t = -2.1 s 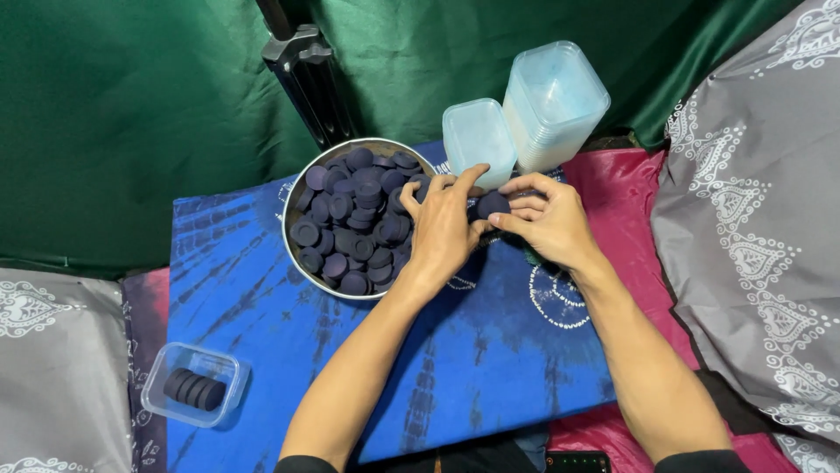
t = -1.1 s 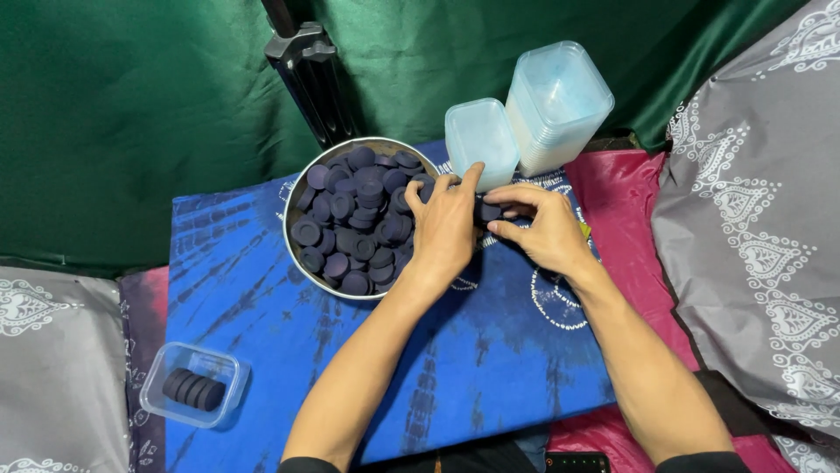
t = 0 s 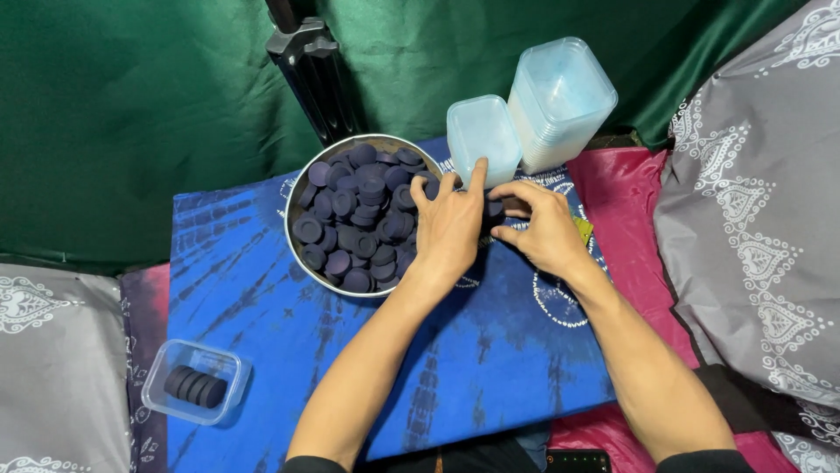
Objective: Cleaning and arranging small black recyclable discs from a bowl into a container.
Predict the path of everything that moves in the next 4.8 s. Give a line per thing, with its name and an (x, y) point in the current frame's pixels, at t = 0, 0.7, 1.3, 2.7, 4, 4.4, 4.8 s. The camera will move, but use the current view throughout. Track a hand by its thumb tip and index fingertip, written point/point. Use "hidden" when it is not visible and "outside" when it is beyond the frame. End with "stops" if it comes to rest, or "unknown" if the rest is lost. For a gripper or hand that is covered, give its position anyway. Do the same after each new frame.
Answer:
small black disc: hidden hidden hidden (447, 192) (485, 193) stops
left hand: (464, 224)/(482, 163) (465, 217)/(480, 157) (399, 220)/(379, 167) (448, 224)/(438, 176) (478, 206)/(471, 158) (479, 209)/(471, 160) (471, 213)/(449, 164)
right hand: (493, 232)/(488, 194) (495, 217)/(486, 187) (443, 213)/(439, 182) (453, 205)/(452, 171) (498, 203)/(493, 179) (497, 204)/(494, 182) (482, 198)/(488, 166)

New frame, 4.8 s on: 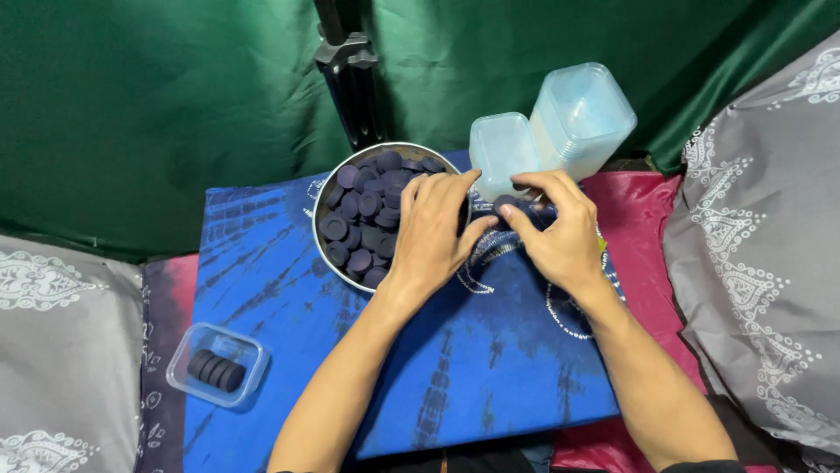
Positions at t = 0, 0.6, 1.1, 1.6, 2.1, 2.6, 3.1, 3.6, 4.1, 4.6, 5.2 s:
metal bowl of black discs: (388, 217) (388, 219) (330, 236) (309, 244) stops
green and yellow sponge: (600, 243) (600, 243) (600, 243) (600, 243) (600, 243) (600, 243) (600, 243) (600, 243) (578, 242) (576, 241) (569, 215)
small black disc: hidden hidden hidden hidden hidden (358, 240) (494, 237) (499, 240) stops
left hand: (494, 220)/(477, 172) (318, 244)/(287, 223) (271, 265)/(243, 252) (276, 248)/(254, 219) (285, 242)/(267, 220) (368, 255)/(352, 223) (495, 255)/(487, 225) (500, 258)/(485, 222) stops
right hand: (505, 206)/(513, 177) (453, 229)/(482, 184) (398, 242)/(412, 194) (304, 240)/(297, 214) (292, 237)/(281, 223) (363, 249)/(362, 225) (506, 246)/(503, 230) (510, 253)/(508, 235) (545, 244)/(544, 226) (560, 275)/(576, 217) (542, 223)/(590, 205)

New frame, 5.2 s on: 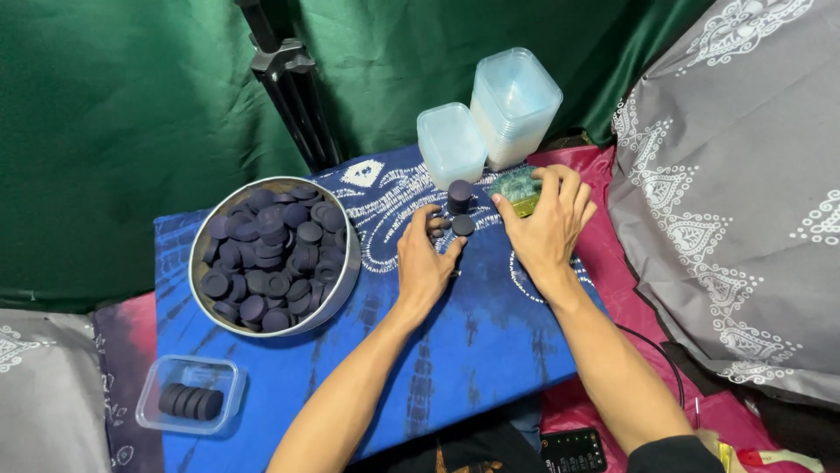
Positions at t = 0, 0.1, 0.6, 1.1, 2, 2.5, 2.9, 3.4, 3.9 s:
small black disc: hidden hidden hidden hidden hidden (345, 224) (427, 209) (462, 215) (468, 218)
left hand: (464, 243)/(441, 209) (464, 242)/(441, 210) (458, 238)/(441, 208) (322, 250)/(306, 221) (285, 259)/(277, 242) (349, 240)/(328, 204) (429, 224)/(414, 202) (459, 228)/(450, 207) (466, 231)/(458, 213)
right hand: (496, 201)/(536, 178) (482, 209)/(499, 193) (483, 225)/(477, 216) (343, 240)/(337, 221) (298, 267)/(296, 240) (353, 239)/(353, 208) (431, 222)/(436, 196) (471, 229)/(471, 205) (477, 230)/(475, 208)

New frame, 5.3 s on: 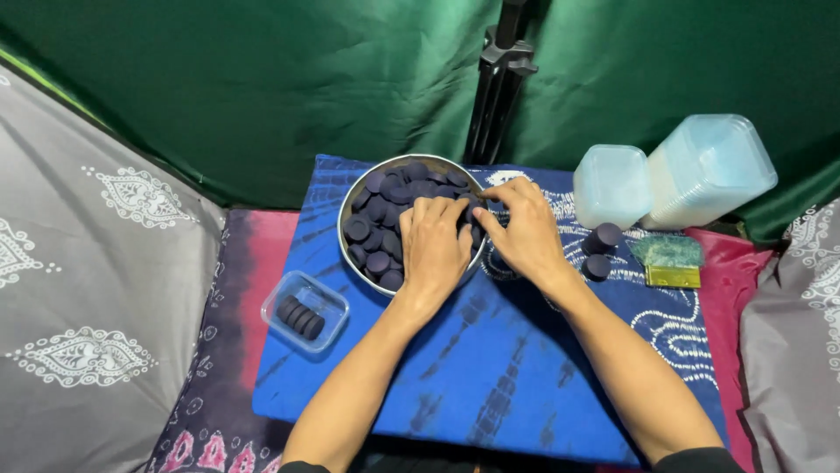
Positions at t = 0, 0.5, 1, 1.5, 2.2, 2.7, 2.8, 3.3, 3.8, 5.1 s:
small black disc: hidden hidden (466, 216) (525, 208) (604, 258) (603, 261) (602, 260) (604, 262) (601, 261) hidden
left hand: (467, 228)/(467, 206) (469, 222)/(466, 206) (468, 224)/(461, 207) (519, 219)/(522, 200) (595, 272)/(602, 246) (595, 271)/(599, 251) (594, 272)/(597, 251) (597, 274)/(597, 246) (594, 272)/(597, 248) (524, 240)/(524, 211)
right hand: (479, 211)/(483, 195) (478, 211)/(480, 200) (474, 213)/(473, 202) (536, 205)/(538, 193) (612, 280)/(620, 245) (606, 284)/(615, 253) (604, 283)/(614, 253) (607, 283)/(615, 251) (606, 283)/(613, 259) (553, 248)/(558, 227)

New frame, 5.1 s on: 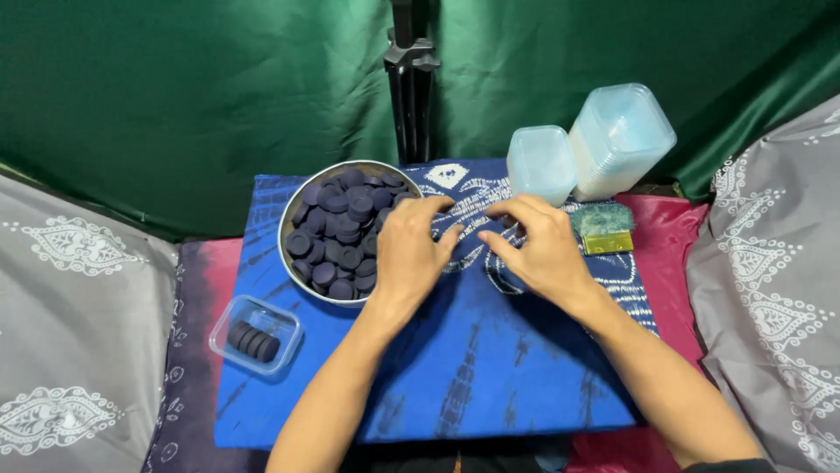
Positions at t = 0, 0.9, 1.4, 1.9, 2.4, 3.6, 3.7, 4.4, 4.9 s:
small black disc: hidden hidden (416, 196) (516, 207) (543, 228) (542, 237) stops
left hand: (458, 231)/(452, 203) (391, 215)/(385, 208) (410, 205)/(411, 188) (509, 220)/(519, 201) (533, 234)/(533, 217) (535, 247)/(534, 232) stops
right hand: (484, 234)/(484, 213) (405, 217)/(399, 190) (422, 212)/(412, 181) (520, 215)/(527, 196) (544, 243)/(554, 220) (546, 255)/(551, 227) stops

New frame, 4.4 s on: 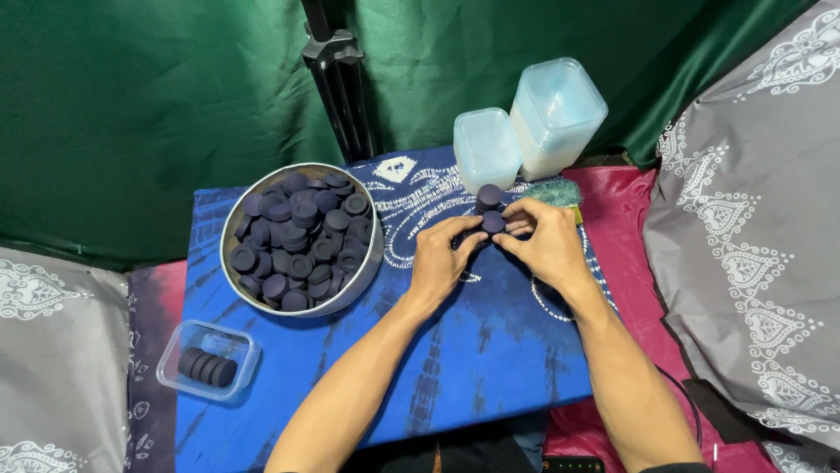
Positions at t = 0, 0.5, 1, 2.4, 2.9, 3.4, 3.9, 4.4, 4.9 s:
small black disc: hidden hidden hidden hidden hidden (339, 231) (447, 211) (493, 217) (493, 219)
left hand: (486, 233)/(483, 222) (486, 232)/(484, 222) (487, 233)/(484, 222) (327, 264)/(320, 251) (324, 259)/(320, 247) (335, 245)/(331, 227) (451, 229)/(431, 189) (497, 233)/(481, 205) (494, 234)/(483, 206)
right hand: (499, 240)/(502, 214) (502, 238)/(502, 217) (500, 240)/(503, 218) (329, 253)/(332, 237) (326, 250)/(331, 237) (341, 234)/(339, 220) (452, 219)/(456, 209) (496, 225)/(504, 218) (499, 229)/(506, 218)

